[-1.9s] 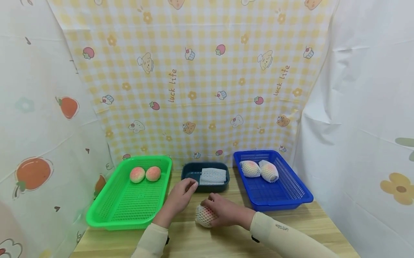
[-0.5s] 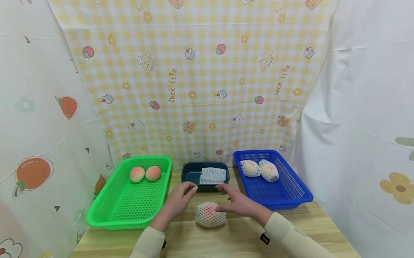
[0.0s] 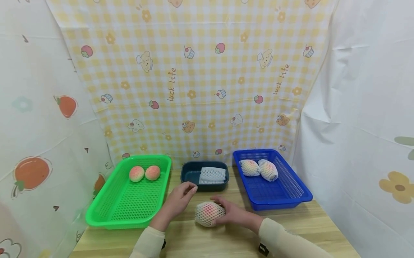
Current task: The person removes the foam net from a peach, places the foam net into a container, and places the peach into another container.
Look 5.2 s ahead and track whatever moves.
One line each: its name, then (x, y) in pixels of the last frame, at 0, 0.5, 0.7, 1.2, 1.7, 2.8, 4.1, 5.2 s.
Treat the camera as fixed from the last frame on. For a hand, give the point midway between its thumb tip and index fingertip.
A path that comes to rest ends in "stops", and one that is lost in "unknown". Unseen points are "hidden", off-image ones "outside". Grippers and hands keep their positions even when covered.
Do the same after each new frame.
pink and yellow peach: (209, 214) (209, 213) (209, 210) (215, 187) (215, 187) (208, 189) (199, 190) (198, 191)
white foam net: (210, 214) (209, 213) (210, 211) (215, 187) (214, 187) (211, 191) (211, 190) (215, 195)
left hand: (195, 189) (194, 190) (194, 190) (190, 189) (194, 188) (203, 193) (199, 191) (200, 191)
right hand: (209, 211) (207, 213) (208, 210) (213, 188) (213, 187) (207, 191) (210, 192) (212, 198)

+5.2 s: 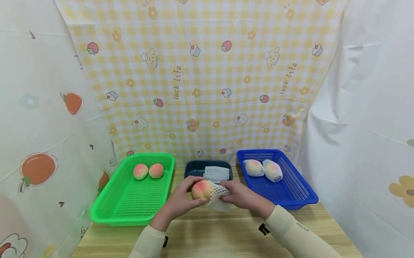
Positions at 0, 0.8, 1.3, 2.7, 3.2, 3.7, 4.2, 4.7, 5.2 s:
pink and yellow peach: (202, 191) (197, 190) (194, 189) (191, 189) (191, 189) (189, 189) (189, 188) (192, 188) (195, 190)
white foam net: (219, 195) (216, 169) (206, 161) (194, 171) (196, 173) (196, 173) (200, 174) stops
left hand: (204, 191) (198, 189) (195, 188) (191, 188) (191, 188) (190, 188) (190, 187) (193, 187) (196, 189)
right hand: (216, 198) (221, 170) (209, 161) (198, 172) (198, 180) (196, 178) (202, 169) (211, 177) (217, 184)

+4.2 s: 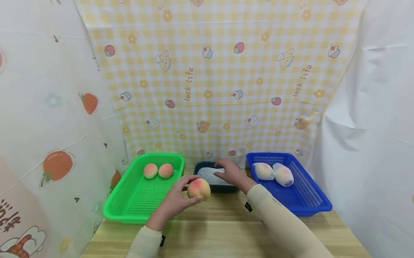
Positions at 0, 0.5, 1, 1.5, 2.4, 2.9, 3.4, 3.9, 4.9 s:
pink and yellow peach: (199, 189) (202, 190) (205, 192) (193, 194) (155, 172) (148, 170) (146, 173) (145, 180) (142, 183)
left hand: (200, 188) (203, 188) (206, 190) (193, 193) (154, 172) (146, 168) (145, 171) (144, 178) (141, 181)
right hand: (212, 171) (221, 179) (227, 186) (224, 192) (228, 197) (230, 198) (230, 199) stops

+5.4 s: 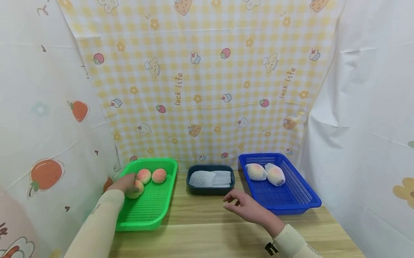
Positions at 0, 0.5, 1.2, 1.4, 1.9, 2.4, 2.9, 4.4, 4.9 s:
left hand: (135, 185) (141, 177) (180, 178) (193, 188) (200, 201) (204, 201) (224, 192) (266, 197) (266, 197)
right hand: (221, 204) (221, 203) (222, 202) (223, 201) (223, 202) (224, 201) (245, 188) (269, 183) (273, 171)

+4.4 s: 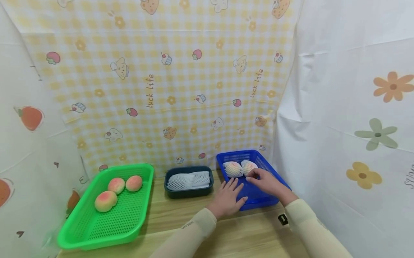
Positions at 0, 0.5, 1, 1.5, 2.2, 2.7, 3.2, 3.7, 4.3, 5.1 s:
pink and yellow peach: (250, 168) (250, 168) (251, 171) (250, 170) (248, 169) (250, 166) (247, 162) (237, 162) (207, 178) (187, 198)
white foam net: (249, 167) (249, 167) (250, 170) (249, 170) (246, 168) (248, 166) (245, 162) (236, 161) (206, 178) (186, 198)
right hand: (245, 179) (248, 168) (249, 160) (247, 165) (245, 170) (248, 165) (244, 161) (237, 163) (207, 179) (188, 200)

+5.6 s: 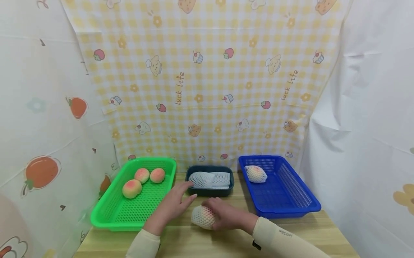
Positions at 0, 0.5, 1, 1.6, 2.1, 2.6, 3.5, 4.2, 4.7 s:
pink and yellow peach: (205, 216) (205, 220) (207, 218) (208, 219) (208, 219) (208, 218) (213, 192) stops
white foam net: (203, 216) (204, 220) (205, 218) (208, 219) (208, 219) (208, 218) (212, 192) stops
left hand: (192, 191) (193, 191) (196, 192) (197, 191) (197, 194) (197, 197) (192, 196) (202, 197) (204, 198)
right hand: (205, 218) (206, 222) (205, 217) (213, 196) (213, 206) (208, 218) (213, 194) (212, 194) (209, 197)

